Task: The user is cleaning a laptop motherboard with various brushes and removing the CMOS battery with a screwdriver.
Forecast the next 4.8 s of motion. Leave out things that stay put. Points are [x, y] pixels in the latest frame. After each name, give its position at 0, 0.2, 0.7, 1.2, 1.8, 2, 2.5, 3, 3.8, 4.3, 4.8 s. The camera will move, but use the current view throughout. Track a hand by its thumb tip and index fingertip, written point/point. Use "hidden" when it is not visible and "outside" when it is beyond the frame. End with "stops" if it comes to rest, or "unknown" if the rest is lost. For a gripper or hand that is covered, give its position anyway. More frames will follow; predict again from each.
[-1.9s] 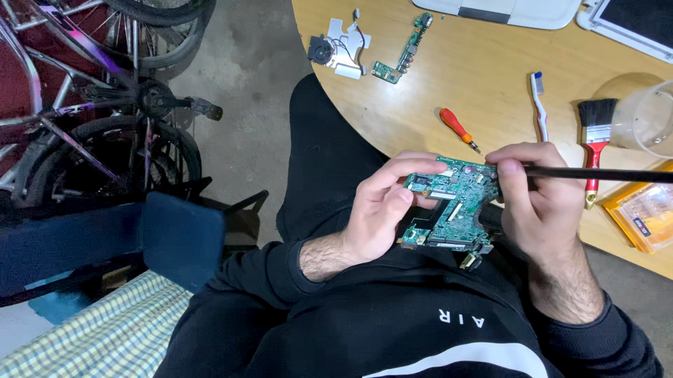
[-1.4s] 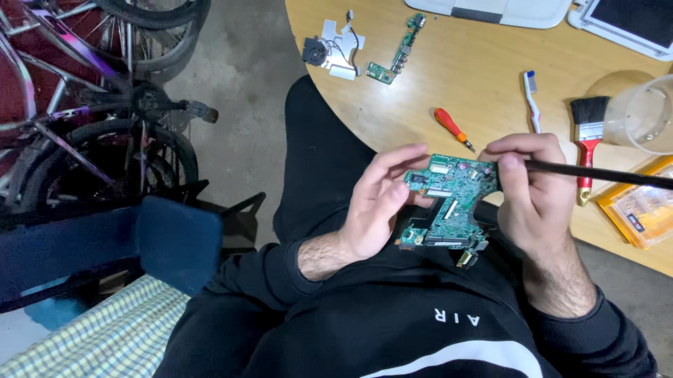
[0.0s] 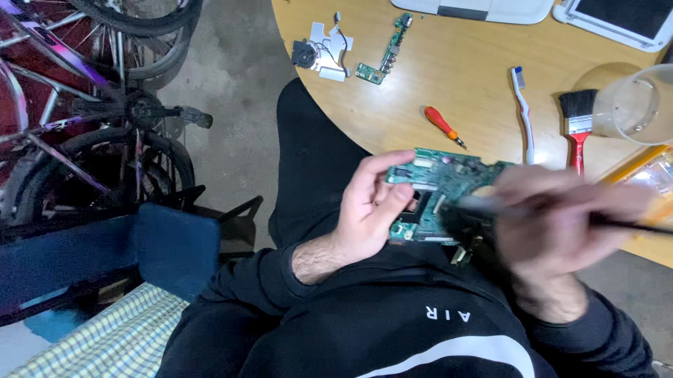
green laptop motherboard: [442, 200] [443, 196] [438, 194] [440, 190] [433, 182] [430, 176] [463, 224] [459, 204] [443, 176] [435, 185] [431, 185]
long thin black paintbrush: [584, 218] [654, 194] [620, 232] [596, 180] [591, 189] [582, 197] [576, 182] [619, 208] [601, 204] [609, 191] [591, 204]
silver coin cell battery: hidden hidden hidden hidden hidden hidden [459, 189] [470, 173] [422, 154] [406, 171] [401, 182]
left hand: [408, 190]/[410, 159] [401, 181]/[403, 143] [394, 177]/[411, 156] [398, 158]/[422, 160] [415, 204]/[421, 175] [410, 202]/[417, 185] [436, 234]/[472, 240] [410, 193]/[431, 183] [413, 201]/[413, 167] [429, 212]/[440, 192] [402, 189]/[406, 176]
right hand: [559, 219]/[517, 215] [657, 176]/[643, 168] [552, 206]/[594, 216] [527, 181]/[507, 172] [496, 191]/[470, 194] [509, 192]/[484, 193] [495, 196]/[475, 184] [514, 186]/[514, 177] [502, 182]/[497, 167] [501, 170]/[491, 156] [489, 178]/[483, 173]

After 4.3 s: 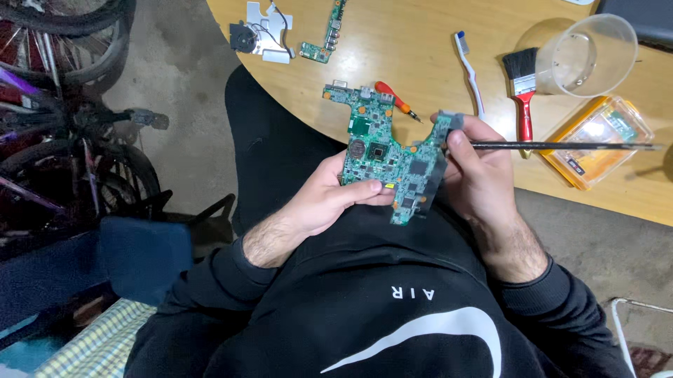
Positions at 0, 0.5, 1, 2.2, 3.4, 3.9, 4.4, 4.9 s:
green laptop motherboard: [387, 161] [384, 160] [391, 160] [378, 122] [330, 117] [317, 138] [330, 146] [334, 151]
long thin black paintbrush: [547, 146] [534, 160] [538, 167] [537, 137] [444, 78] stops
red-orange screwdriver: [395, 99] [395, 99] [395, 99] [395, 99] [395, 99] [488, 124] [420, 206] [421, 204]
silver coin cell battery: [356, 149] [355, 161] [361, 161] [404, 148] [360, 134] [350, 156] [364, 167] [369, 171]
left hand: [382, 189]/[392, 167] [356, 169]/[360, 155] [360, 163]/[366, 163] [366, 166]/[373, 138] [354, 144]/[355, 134] [347, 167]/[367, 141] [366, 182]/[353, 207] [370, 189]/[377, 214]
right hand: [449, 138]/[439, 125] [440, 147]/[434, 142] [447, 146]/[439, 144] [448, 127]/[436, 109] [410, 118]/[424, 93] [433, 137]/[427, 139] [383, 199]/[408, 191] [382, 193]/[398, 191]

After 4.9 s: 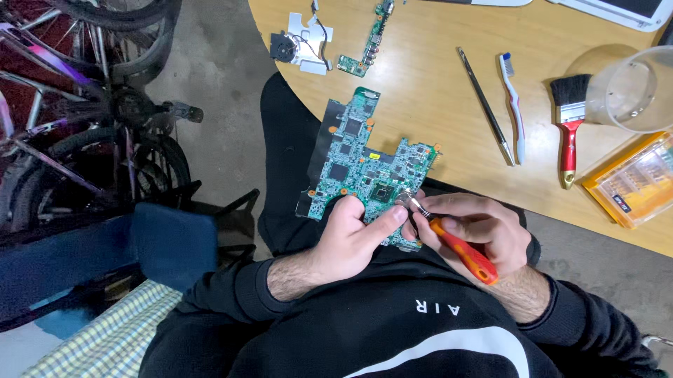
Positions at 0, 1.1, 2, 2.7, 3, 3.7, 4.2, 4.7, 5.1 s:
green laptop motherboard: [370, 176] [371, 183] [373, 165] [379, 144] [380, 139] [382, 133] [369, 128] stops
red-orange screwdriver: [457, 245] [462, 258] [489, 173] [454, 192] [449, 179] [454, 176] [462, 170] [457, 178] [448, 188]
silver coin cell battery: [404, 200] [403, 207] [403, 189] hidden hidden hidden [411, 164] stops
left hand: [404, 218]/[408, 243] [404, 211]/[410, 234] [404, 195]/[410, 221] [405, 172]/[367, 198] [404, 166]/[368, 190] [416, 156]/[389, 182] [410, 157]/[408, 174] [410, 162]/[410, 172] [401, 163]/[397, 165]
right hand: [416, 225]/[433, 226] [419, 226]/[437, 236] [435, 189]/[458, 178] [419, 156]/[411, 152] [418, 151]/[415, 143] [424, 152]/[425, 155] [410, 166]/[411, 156] [415, 166]/[413, 153] [406, 171]/[410, 150]

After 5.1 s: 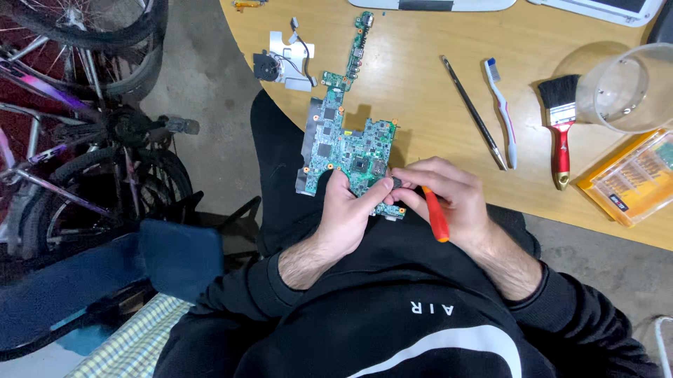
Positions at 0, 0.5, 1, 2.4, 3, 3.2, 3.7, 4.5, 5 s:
green laptop motherboard: [350, 153] [351, 155] [355, 153] [348, 151] [354, 157] [356, 162] [366, 164] [364, 192] [368, 211]
long thin black paintbrush: [474, 112] [474, 112] [474, 112] [474, 112] [471, 108] [473, 109] [475, 113] [476, 141] [474, 140]
red-orange screwdriver: [433, 210] [454, 210] [480, 234] [447, 166] [449, 132] stops
silver coin cell battery: [396, 183] [414, 186] [433, 198] [421, 99] stops
left hand: [387, 183]/[384, 185] [372, 178]/[376, 174] [372, 172]/[386, 178] [373, 181]/[372, 164] [384, 188]/[381, 179] [393, 190]/[365, 186] [404, 189]/[370, 189] [388, 222]/[406, 222] [382, 254]/[407, 250]
right hand: [392, 193]/[394, 173] [404, 193]/[407, 176] [426, 204]/[435, 182] [443, 163]/[442, 149] [441, 141]/[459, 121] [444, 139]/[466, 125] [490, 125]/[501, 122] [478, 153]/[492, 156] [467, 152]/[486, 145]

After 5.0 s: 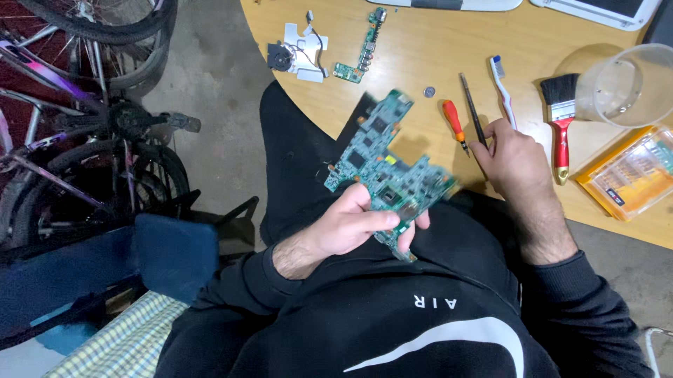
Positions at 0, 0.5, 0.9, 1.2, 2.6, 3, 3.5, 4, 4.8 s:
long thin black paintbrush: [480, 131] [557, 279] [554, 213] [558, 221] [563, 162] [509, 133] [511, 134] [546, 141] [561, 225]
left hand: [398, 221]/[421, 219] [410, 207]/[416, 234] [412, 224]/[414, 250] [416, 223]/[418, 250] [415, 225]/[414, 253] [413, 224]/[411, 251] [416, 221]/[410, 245] [416, 222]/[415, 253] [419, 223]/[404, 242]
right hand: [472, 145]/[490, 139] [481, 245]/[527, 245] [461, 222]/[477, 212] [452, 220]/[463, 206] [452, 207]/[450, 199] [437, 200]/[437, 194] [442, 201]/[443, 196] [444, 203]/[447, 199] [444, 215]/[459, 209]

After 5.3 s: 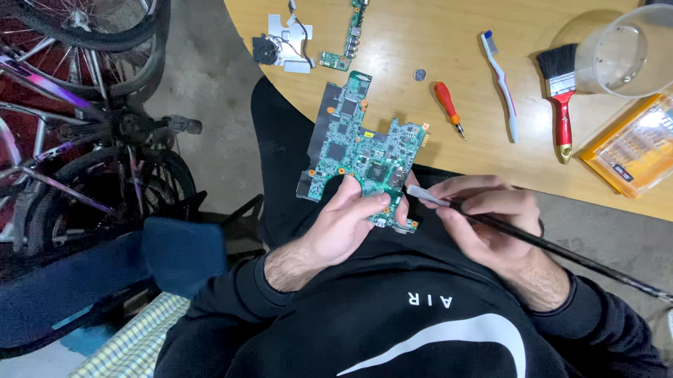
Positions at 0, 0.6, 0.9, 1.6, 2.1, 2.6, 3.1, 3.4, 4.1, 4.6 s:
green laptop motherboard: [364, 160] [373, 167] [372, 167] [369, 167] [373, 171] [365, 164] [376, 170] [376, 146] [441, 167] [432, 199]
long thin black paintbrush: [536, 240] [519, 267] [519, 264] [500, 276] [492, 282] [539, 215] [536, 236] [591, 158] [616, 101] [666, 183]
left hand: [393, 205]/[403, 173] [411, 182]/[395, 215] [401, 190]/[381, 218] [398, 196]/[384, 223] [398, 202]/[368, 225] [394, 199]/[381, 227] [407, 197]/[369, 226] [394, 183]/[405, 215] [397, 182]/[407, 118] [410, 210]/[428, 194]
right hand: [442, 209]/[474, 205] [422, 212]/[440, 235] [421, 209]/[439, 233] [421, 208]/[433, 225] [410, 214]/[427, 223] [442, 198]/[474, 202] [420, 201]/[442, 212] [554, 170]/[521, 178] [491, 156]/[550, 154] [633, 175]/[605, 193]

